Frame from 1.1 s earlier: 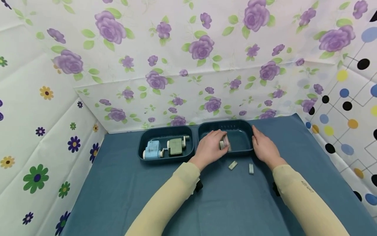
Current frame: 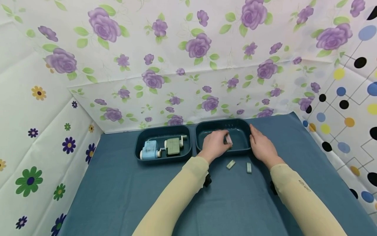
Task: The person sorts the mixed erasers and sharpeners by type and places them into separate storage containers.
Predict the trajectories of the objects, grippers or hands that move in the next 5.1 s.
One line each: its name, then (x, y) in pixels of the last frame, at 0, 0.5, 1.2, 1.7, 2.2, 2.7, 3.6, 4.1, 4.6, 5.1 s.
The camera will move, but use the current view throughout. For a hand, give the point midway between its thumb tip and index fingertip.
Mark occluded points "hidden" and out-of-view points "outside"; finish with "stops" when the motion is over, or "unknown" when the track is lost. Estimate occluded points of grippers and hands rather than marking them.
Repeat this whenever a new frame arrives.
pink eraser: (229, 139) (229, 141) (237, 143) stops
left hand: (228, 141) (229, 140) (231, 131) (228, 135) (228, 140) (226, 145) (232, 164) (232, 168) (231, 161) (230, 160)

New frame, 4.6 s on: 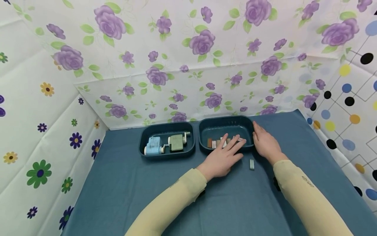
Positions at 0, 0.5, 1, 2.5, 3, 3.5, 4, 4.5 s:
pale green eraser: hidden hidden hidden (238, 157) (220, 147) (211, 140) (212, 131) hidden
left hand: (234, 158) (233, 157) (232, 157) (234, 156) (217, 147) (208, 141) (208, 131) (206, 128)

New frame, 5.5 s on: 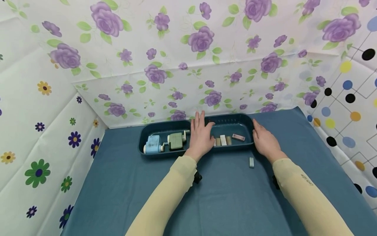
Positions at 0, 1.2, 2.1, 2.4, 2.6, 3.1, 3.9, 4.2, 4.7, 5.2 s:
light blue eraser: (252, 162) (252, 162) (252, 162) (252, 162) (252, 163) (250, 166) (230, 154) (221, 151) (212, 145) (213, 134)
left hand: (210, 130) (233, 147) (244, 162) (246, 162) (247, 163) (245, 167) (227, 155) (217, 152) (209, 146) (209, 135)

